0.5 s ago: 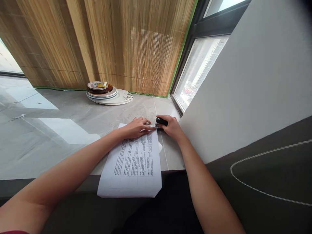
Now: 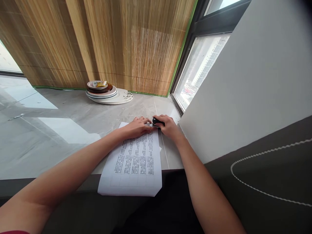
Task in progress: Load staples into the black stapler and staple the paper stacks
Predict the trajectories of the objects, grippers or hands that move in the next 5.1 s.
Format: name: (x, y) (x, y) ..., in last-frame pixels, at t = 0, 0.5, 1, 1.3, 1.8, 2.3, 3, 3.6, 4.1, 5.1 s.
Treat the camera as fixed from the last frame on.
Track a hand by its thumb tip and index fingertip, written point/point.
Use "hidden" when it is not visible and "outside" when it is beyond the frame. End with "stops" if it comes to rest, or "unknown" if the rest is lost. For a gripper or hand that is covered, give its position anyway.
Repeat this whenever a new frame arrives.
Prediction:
black stapler: (159, 122) (158, 123) (158, 123) (156, 123) (158, 122) (151, 124) (150, 134) (150, 134) (150, 134) (142, 132)
printed white paper stack: (134, 157) (132, 158) (133, 158) (136, 158) (137, 161) (141, 161) stops
left hand: (150, 131)/(155, 130) (150, 132)/(155, 132) (150, 131)/(155, 131) (150, 131)/(154, 131) (149, 130)/(154, 130) (140, 115)/(143, 115) (121, 103)/(123, 101) (94, 90)/(90, 89) (134, 114)/(138, 115) (134, 119)/(136, 120)
right hand: (157, 123)/(151, 118) (157, 123)/(150, 119) (157, 124)/(150, 120) (156, 125)/(150, 123) (159, 125)/(154, 115) (150, 128)/(151, 124) (147, 122)/(148, 117) (125, 122)/(123, 116) (150, 115)/(148, 119) (155, 131)/(148, 128)

